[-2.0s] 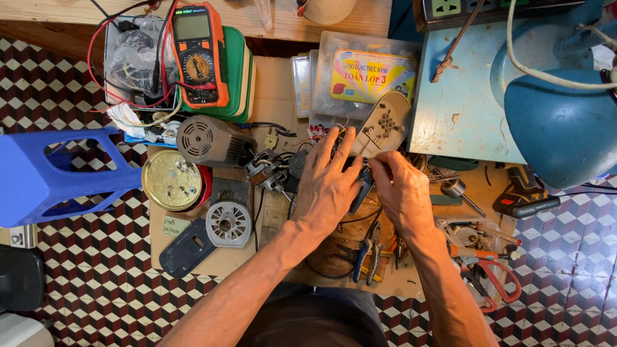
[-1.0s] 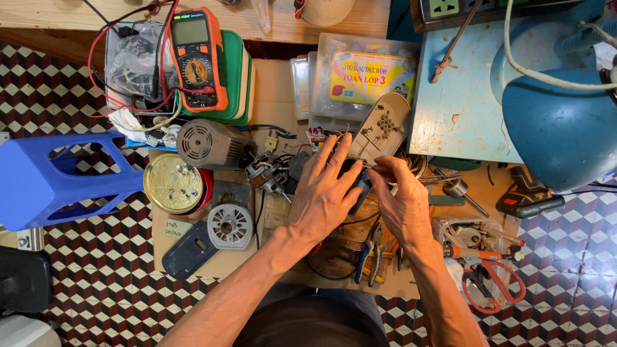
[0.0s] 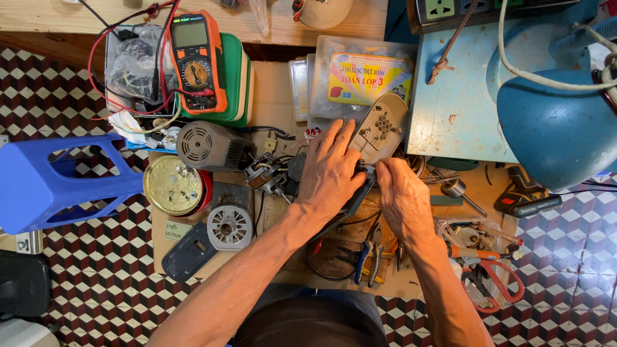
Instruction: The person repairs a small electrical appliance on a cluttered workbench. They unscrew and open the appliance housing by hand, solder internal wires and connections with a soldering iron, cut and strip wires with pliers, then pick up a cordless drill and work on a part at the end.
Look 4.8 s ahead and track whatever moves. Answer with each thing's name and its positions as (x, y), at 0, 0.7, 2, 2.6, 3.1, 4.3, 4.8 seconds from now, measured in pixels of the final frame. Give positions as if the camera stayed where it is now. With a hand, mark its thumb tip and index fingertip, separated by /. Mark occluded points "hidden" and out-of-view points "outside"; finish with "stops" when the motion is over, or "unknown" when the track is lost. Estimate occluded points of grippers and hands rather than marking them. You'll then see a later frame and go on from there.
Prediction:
beige plastic appliance housing: (369, 144) (374, 141) (360, 159) (366, 143) (360, 127) stops
left hand: (361, 175)/(354, 157) (361, 164)/(357, 159) (359, 168)/(354, 162) (357, 164)/(345, 141) (360, 145)/(346, 132) (357, 166)/(352, 145) (357, 170)/(353, 145)
right hand: (379, 167)/(380, 163) (375, 164)/(377, 162) (401, 319)/(402, 308) (574, 250)/(561, 238) (376, 151)/(382, 135) (367, 149)/(371, 139) (369, 149)/(369, 146)

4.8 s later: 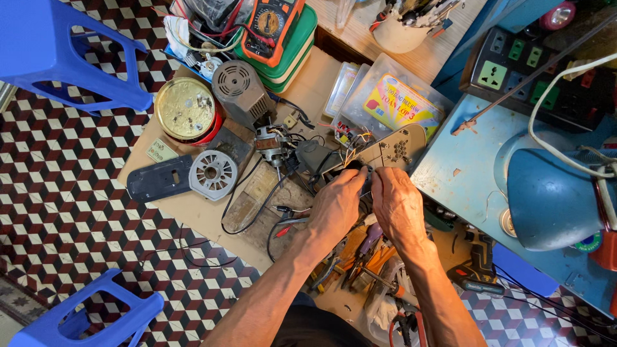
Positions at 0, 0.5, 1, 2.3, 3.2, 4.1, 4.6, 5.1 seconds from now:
beige plastic appliance housing: (376, 160) (375, 162) (374, 171) (361, 141) (376, 175) (381, 181) (387, 178) (388, 175)
left hand: (354, 191)/(362, 168) (353, 191)/(360, 170) (353, 173)/(365, 161) (343, 152)/(350, 145) (360, 180)/(373, 178) (365, 187)/(375, 186) (374, 189)/(374, 176) (373, 181)/(374, 172)
right hand: (375, 178)/(376, 176) (373, 177)/(374, 178) (390, 218)/(392, 211) (351, 177)/(362, 159) (360, 205)/(363, 192) (364, 208)/(367, 196) (388, 199)/(393, 192) (388, 196)/(392, 187)

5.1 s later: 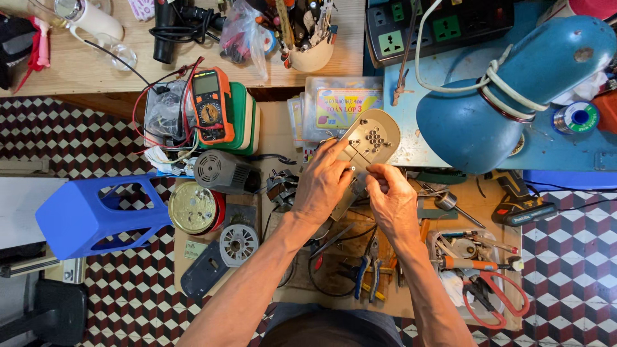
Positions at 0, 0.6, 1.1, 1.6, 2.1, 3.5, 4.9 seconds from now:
beige plastic appliance housing: (359, 160) (360, 149) (361, 148) (364, 148) (365, 145) (362, 164) (351, 148)
left hand: (351, 172)/(347, 165) (347, 167)/(352, 156) (348, 167)/(357, 156) (347, 169)/(349, 155) (351, 164)/(351, 153) (345, 181)/(341, 163) (347, 160)/(340, 161)
right hand: (369, 177)/(370, 168) (359, 167)/(362, 160) (362, 167)/(364, 165) (366, 155)/(378, 166) (371, 163)/(374, 159) (405, 192)/(400, 188) (531, 255)/(516, 256)

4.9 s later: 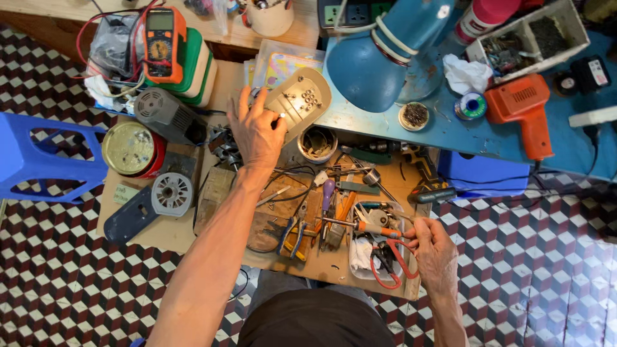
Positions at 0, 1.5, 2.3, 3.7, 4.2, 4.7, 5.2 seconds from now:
beige plastic appliance housing: (287, 109) (286, 94) (287, 97) (287, 116) (285, 121) (291, 111) (295, 106)
left hand: (282, 118)/(276, 120) (282, 117)/(254, 74) (282, 119)/(256, 77) (279, 130)/(272, 124) (277, 133)/(271, 127) (280, 130)/(273, 120) (285, 129)/(277, 118)
right hand: (420, 222)/(411, 225) (289, 114)/(293, 110) (285, 116)/(290, 114) (298, 179)/(303, 171) (312, 166)/(315, 153) (299, 128)/(304, 124) (294, 121)/(299, 118)

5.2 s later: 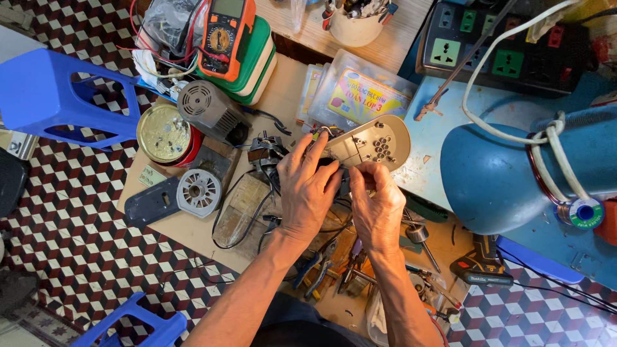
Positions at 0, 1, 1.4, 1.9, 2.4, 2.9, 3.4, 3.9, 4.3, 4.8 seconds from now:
beige plastic appliance housing: (359, 151) (359, 145) (360, 154) (359, 158) (360, 159) (348, 163) stops
orange-handled soldering iron: (410, 297) (410, 297) (410, 297) (410, 297) (410, 297) (405, 299) outside (400, 259) (393, 224) (389, 222)
left hand: (339, 175)/(335, 161) (346, 168)/(340, 157) (347, 172)/(340, 158) (345, 173)/(340, 160) (348, 173)/(340, 156) (257, 243)/(257, 241) (262, 221)/(259, 212) (320, 222)/(295, 143) stops
right hand: (353, 172)/(360, 169) (354, 163)/(363, 163) (378, 175)/(381, 177) (437, 194)/(436, 189) (487, 223)/(487, 218) (415, 281)/(396, 283) outside/(459, 337) (403, 252)/(416, 241) (398, 215)/(410, 209) (391, 215)/(408, 209)

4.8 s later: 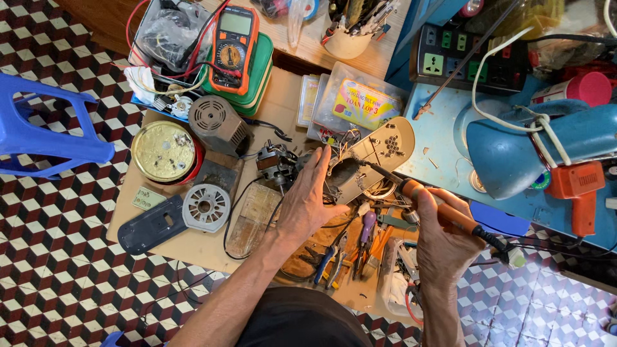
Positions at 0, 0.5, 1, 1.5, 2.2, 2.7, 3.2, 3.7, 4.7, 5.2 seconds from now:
orange-handled soldering iron: (429, 200) (423, 199) (424, 200) (426, 200) (430, 203) (430, 199) (428, 203) (426, 200) (413, 208) (415, 207)
right hand: (422, 195)/(432, 189) (410, 199)/(422, 188) (410, 198)/(421, 187) (413, 203)/(423, 187) (420, 208)/(428, 193) (420, 206)/(427, 190) (419, 210)/(426, 194) (417, 206)/(426, 191) (401, 201)/(414, 198) (405, 206)/(417, 196)

